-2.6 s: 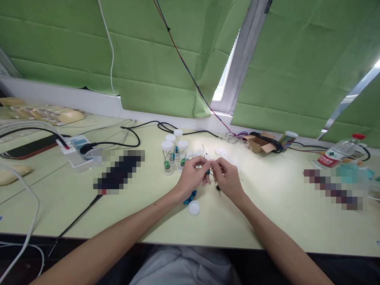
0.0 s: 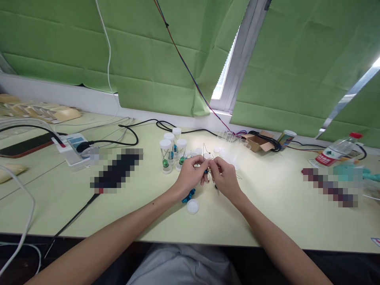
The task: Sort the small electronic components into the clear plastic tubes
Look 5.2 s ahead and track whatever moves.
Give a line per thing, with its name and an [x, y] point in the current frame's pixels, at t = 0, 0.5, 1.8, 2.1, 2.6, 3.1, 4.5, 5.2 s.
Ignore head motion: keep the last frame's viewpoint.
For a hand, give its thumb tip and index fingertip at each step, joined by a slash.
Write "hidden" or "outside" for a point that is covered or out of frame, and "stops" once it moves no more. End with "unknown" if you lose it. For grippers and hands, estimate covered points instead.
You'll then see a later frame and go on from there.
right hand: [211, 161]/[215, 172] [209, 162]/[214, 173] [208, 163]/[213, 174] [208, 162]/[213, 173] [209, 161]/[214, 174] [209, 161]/[213, 175] [209, 160]/[212, 164] [211, 158]/[212, 164]

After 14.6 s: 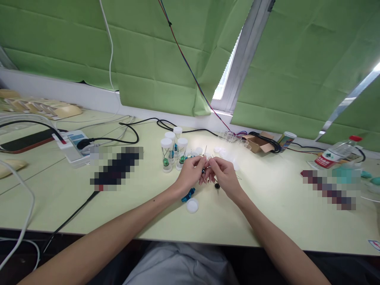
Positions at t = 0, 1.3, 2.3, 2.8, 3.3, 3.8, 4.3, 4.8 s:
left hand: [210, 157]/[207, 170] [209, 160]/[207, 173] [207, 165]/[207, 173] [208, 166]/[208, 174] [207, 166]/[208, 175] [208, 166]/[207, 174] [209, 158]/[204, 171] [205, 155]/[203, 167]
right hand: [209, 158]/[207, 169] [204, 162]/[207, 172] [203, 164]/[207, 173] [203, 163]/[209, 173] [203, 163]/[208, 174] [204, 163]/[209, 173] [206, 161]/[206, 170] [208, 158]/[208, 167]

